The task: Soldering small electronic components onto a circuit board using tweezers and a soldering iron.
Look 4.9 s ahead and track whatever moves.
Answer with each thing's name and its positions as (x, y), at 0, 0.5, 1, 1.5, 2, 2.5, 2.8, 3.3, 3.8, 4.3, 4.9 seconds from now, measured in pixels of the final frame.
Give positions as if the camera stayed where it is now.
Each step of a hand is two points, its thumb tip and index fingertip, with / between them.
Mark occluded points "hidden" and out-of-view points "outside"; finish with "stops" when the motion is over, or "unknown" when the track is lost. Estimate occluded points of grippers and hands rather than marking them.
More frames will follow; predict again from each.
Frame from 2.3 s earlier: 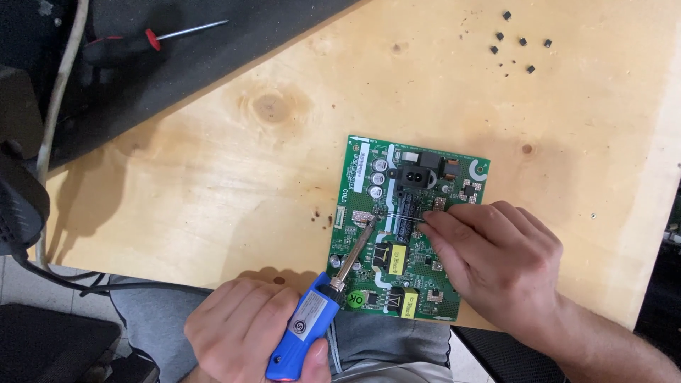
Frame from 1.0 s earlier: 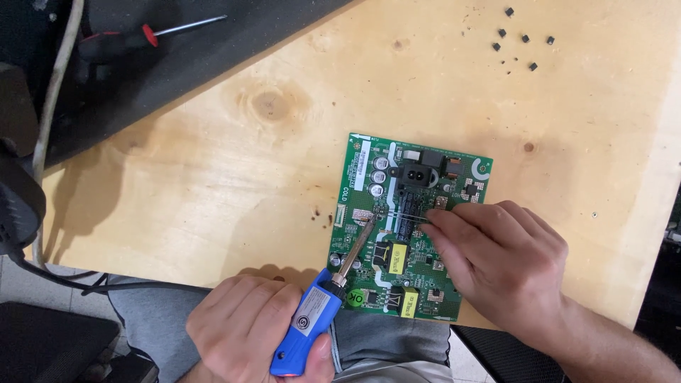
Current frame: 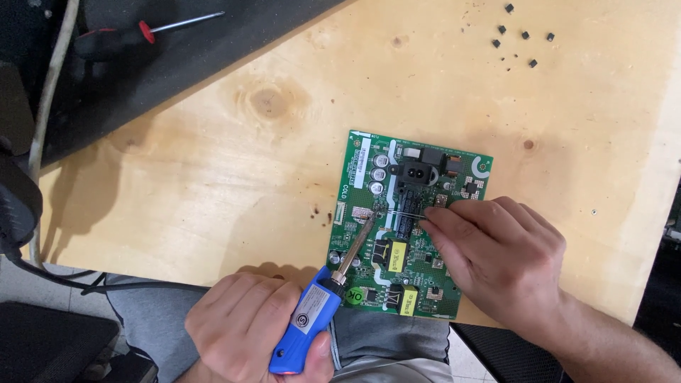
left hand: (328, 332)/(313, 281) (326, 332)/(312, 282) (326, 332)/(306, 290) (325, 332)/(310, 287) (326, 333)/(309, 287) (326, 332)/(308, 288) (327, 332)/(307, 289) (326, 333)/(311, 285) (327, 332)/(307, 288) (322, 334)/(306, 294) (317, 333)/(309, 283)

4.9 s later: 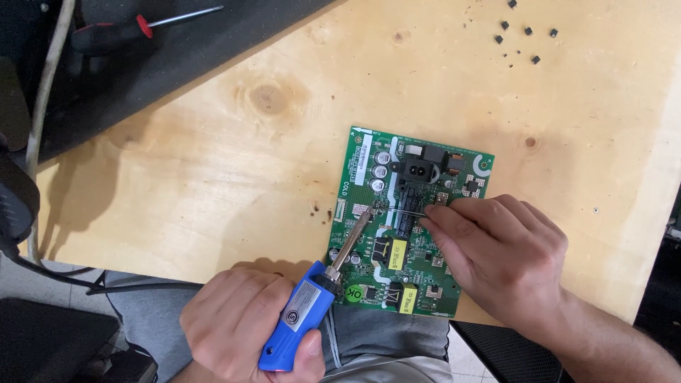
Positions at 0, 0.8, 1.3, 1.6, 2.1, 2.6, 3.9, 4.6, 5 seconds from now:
blue soldering iron: (315, 293) (327, 298) (329, 293) (328, 293) (318, 323) (355, 330) (371, 316) stops
metal tweezers: (420, 214) (435, 205) (432, 205) (429, 208) (433, 201) (432, 199) (424, 199) stops
left hand: (317, 331)/(309, 281) (336, 329)/(312, 296) (338, 326)/(313, 289) (337, 326)/(313, 288) (331, 344)/(293, 347) (375, 381)/(334, 355) (386, 351)/(342, 326) stops
right hand: (429, 217)/(432, 217) (443, 206)/(446, 203) (439, 210)/(443, 205) (435, 213)/(441, 209) (440, 207)/(445, 202) (439, 206)/(446, 198) (432, 207)/(440, 200) stops

